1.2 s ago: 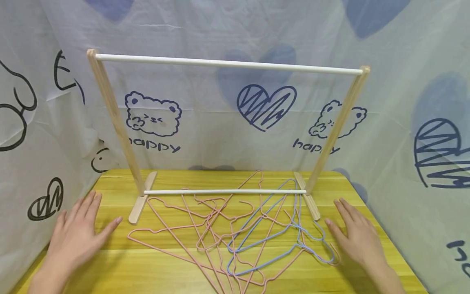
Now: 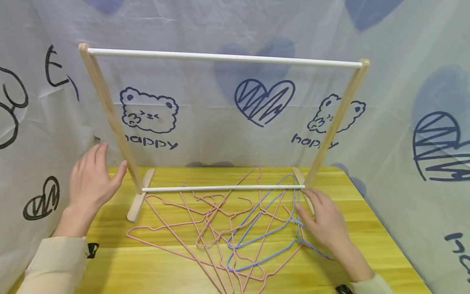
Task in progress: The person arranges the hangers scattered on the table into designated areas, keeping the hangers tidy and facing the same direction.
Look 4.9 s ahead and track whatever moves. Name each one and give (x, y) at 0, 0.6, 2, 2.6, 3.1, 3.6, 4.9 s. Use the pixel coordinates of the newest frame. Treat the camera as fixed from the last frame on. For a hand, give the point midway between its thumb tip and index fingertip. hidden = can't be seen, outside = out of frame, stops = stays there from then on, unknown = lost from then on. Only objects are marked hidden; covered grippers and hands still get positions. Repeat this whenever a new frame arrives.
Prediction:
pink wire hanger: (239, 208) (239, 208) (239, 208) (239, 208) (239, 209) (243, 216) (255, 227)
left hand: (120, 152) (119, 141) (124, 146) stops
right hand: (295, 195) (283, 204) (255, 210) (259, 209) (258, 208) (259, 213) (273, 215)

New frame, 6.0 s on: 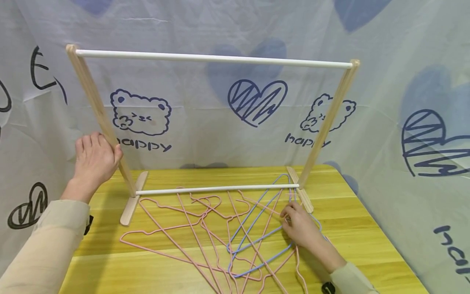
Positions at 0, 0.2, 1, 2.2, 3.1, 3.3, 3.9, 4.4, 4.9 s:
pink wire hanger: (271, 234) (275, 233) (287, 235) (303, 218) (300, 182) (306, 169) (325, 131) (332, 127) (332, 131)
right hand: (279, 217) (282, 212) (290, 202) (306, 185) (301, 156) (306, 144) (326, 104) (332, 98) (329, 105)

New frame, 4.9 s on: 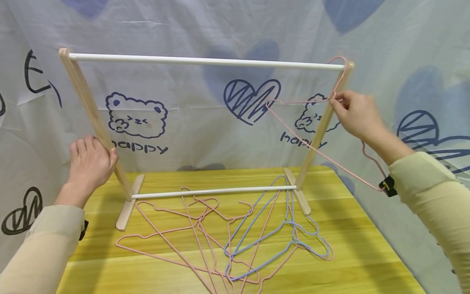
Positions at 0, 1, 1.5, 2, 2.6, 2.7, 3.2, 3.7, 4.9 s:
right hand: (324, 104) (322, 111) (328, 113) (343, 107) (315, 137) (306, 147) (261, 189) (237, 211) (229, 241)

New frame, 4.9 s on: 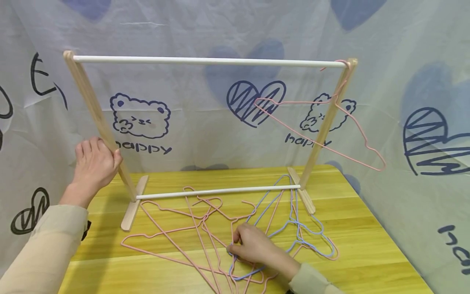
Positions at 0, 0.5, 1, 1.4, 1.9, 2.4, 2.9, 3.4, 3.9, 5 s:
pink wire hanger: (217, 234) (214, 235) (214, 237) (217, 234) (222, 230) (231, 218) (250, 196) (273, 171) (295, 142) (320, 124)
right hand: (231, 242) (234, 241) (236, 238) (238, 227) (241, 220) (252, 209) (271, 194) (295, 173) (316, 145) (336, 121)

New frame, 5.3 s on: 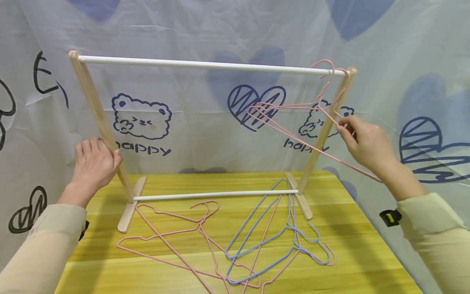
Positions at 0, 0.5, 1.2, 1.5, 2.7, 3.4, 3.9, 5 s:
right hand: (332, 128) (329, 130) (326, 133) (326, 133) (337, 128) (309, 170) (280, 197) (223, 229)

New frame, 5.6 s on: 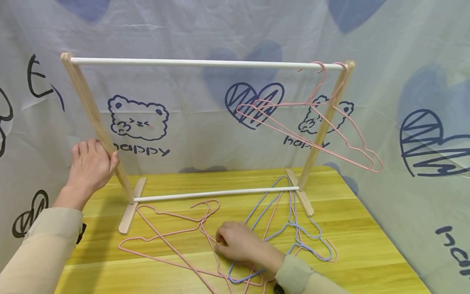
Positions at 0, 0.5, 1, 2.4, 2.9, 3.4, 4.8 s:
pink wire hanger: (187, 240) (187, 240) (188, 240) (193, 237) (194, 232) (196, 228) (227, 171)
right hand: (216, 241) (215, 246) (216, 246) (214, 231) (214, 222) (216, 217) (251, 175)

